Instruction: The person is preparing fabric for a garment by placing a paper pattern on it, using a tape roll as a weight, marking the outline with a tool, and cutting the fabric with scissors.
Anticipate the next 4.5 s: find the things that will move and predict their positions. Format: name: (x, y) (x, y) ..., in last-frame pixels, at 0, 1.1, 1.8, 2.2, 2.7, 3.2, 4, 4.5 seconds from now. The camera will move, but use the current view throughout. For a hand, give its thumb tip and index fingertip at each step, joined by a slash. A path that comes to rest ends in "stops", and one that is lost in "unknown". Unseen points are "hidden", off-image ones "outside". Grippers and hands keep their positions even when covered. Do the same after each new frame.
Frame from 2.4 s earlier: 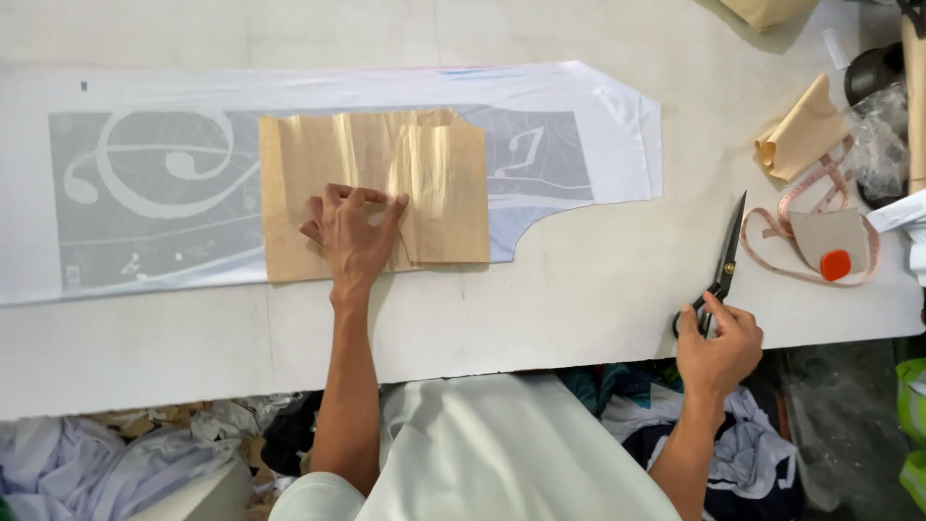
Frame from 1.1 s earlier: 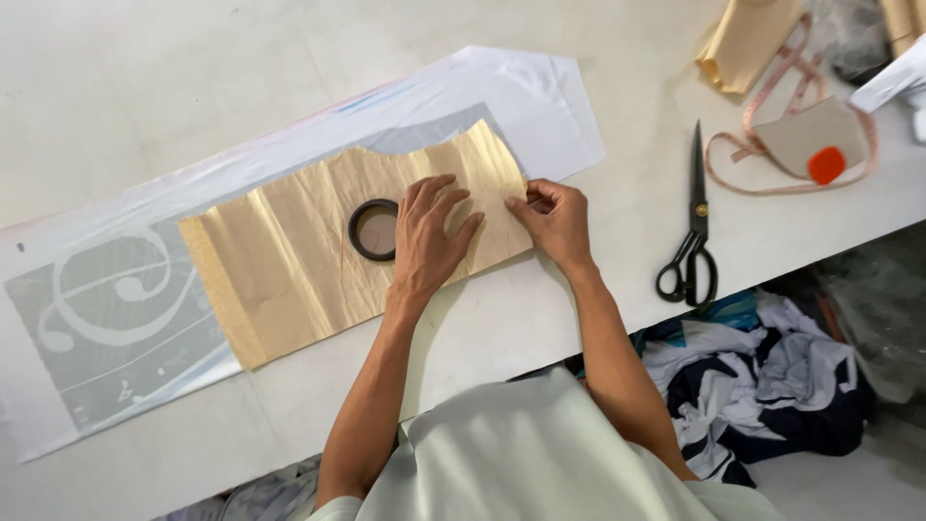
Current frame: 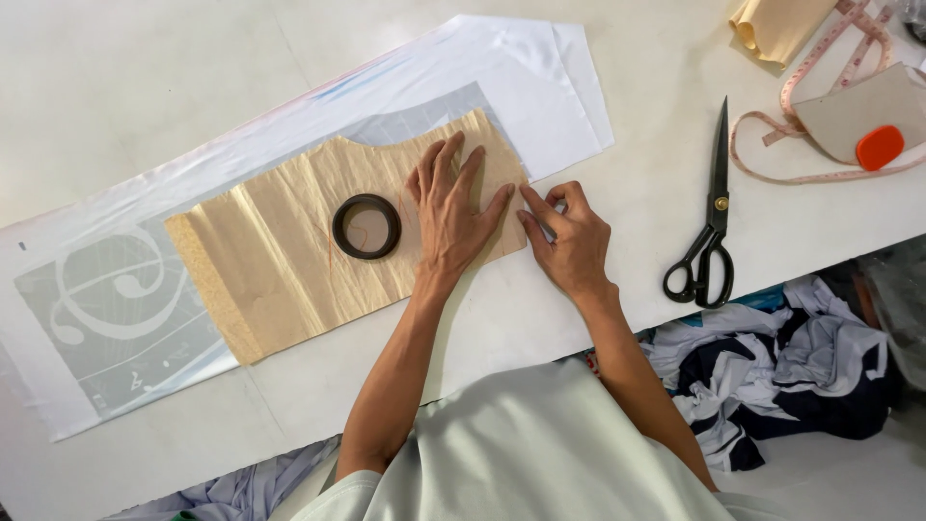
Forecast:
black tailor's scissors: (718, 210) (715, 208) (713, 219) (612, 288) (586, 262) (583, 253) (578, 243) (573, 233)
right hand: (524, 210)/(523, 189) (689, 240)/(699, 229) (700, 297)/(733, 237) (642, 355)/(632, 305) (609, 317)/(602, 272) (602, 319)/(600, 264) (595, 302)/(593, 253) (591, 293)/(589, 242)

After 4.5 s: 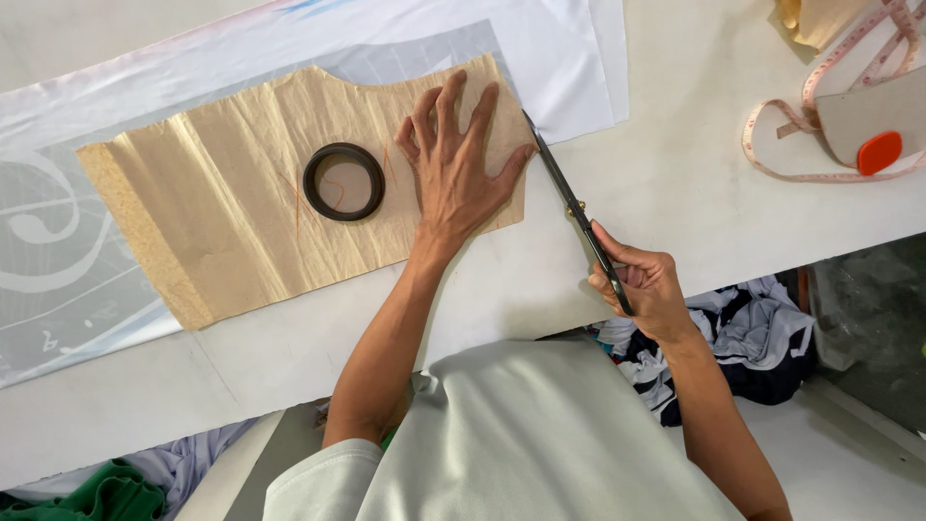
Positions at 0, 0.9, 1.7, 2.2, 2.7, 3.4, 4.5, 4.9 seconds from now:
black tailor's scissors: (576, 210) (567, 189) (560, 176) (555, 165) (548, 154) (538, 134) (518, 97) (506, 81)
left hand: (531, 145)/(496, 92) (530, 143)/(498, 89) (500, 147)/(498, 88) (510, 141)/(496, 88) (511, 139)/(485, 79) (511, 139)/(487, 76) (504, 149)/(469, 67) (498, 152)/(468, 75)
right hand: (592, 278)/(593, 222) (582, 258)/(583, 203) (576, 242)/(577, 191) (569, 233)/(572, 180) (566, 229)/(569, 171) (551, 206)/(554, 153) (539, 171)/(542, 122) (515, 155)/(522, 101)

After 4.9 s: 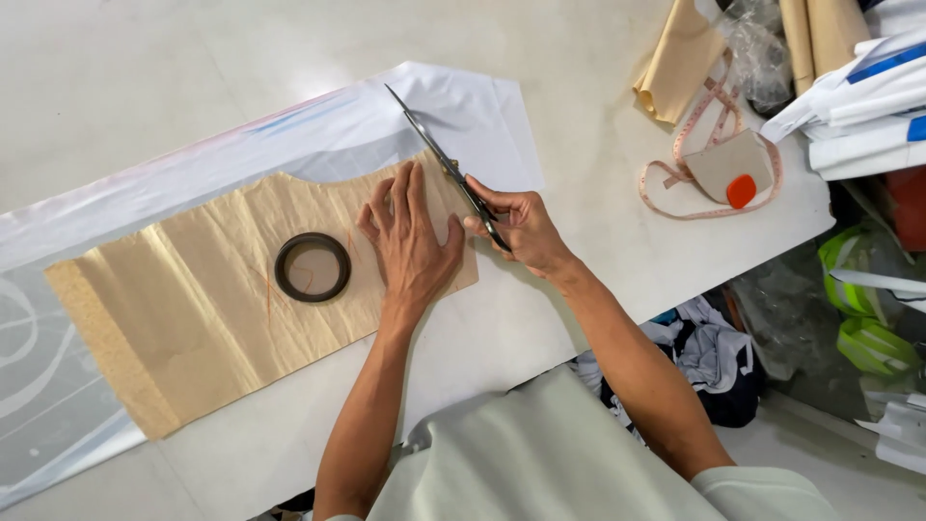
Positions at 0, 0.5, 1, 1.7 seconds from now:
black tailor's scissors: (450, 168) (443, 157) (436, 149) (475, 97)
white fabric offcut: hidden hidden (471, 116) (493, 113)
left hand: (451, 224)/(419, 166) (455, 222)/(419, 167) (454, 226)/(417, 171) (449, 238)/(415, 193)
right hand: (466, 224)/(466, 181) (463, 211)/(460, 169) (456, 196)/(455, 155) (486, 140)/(481, 101)

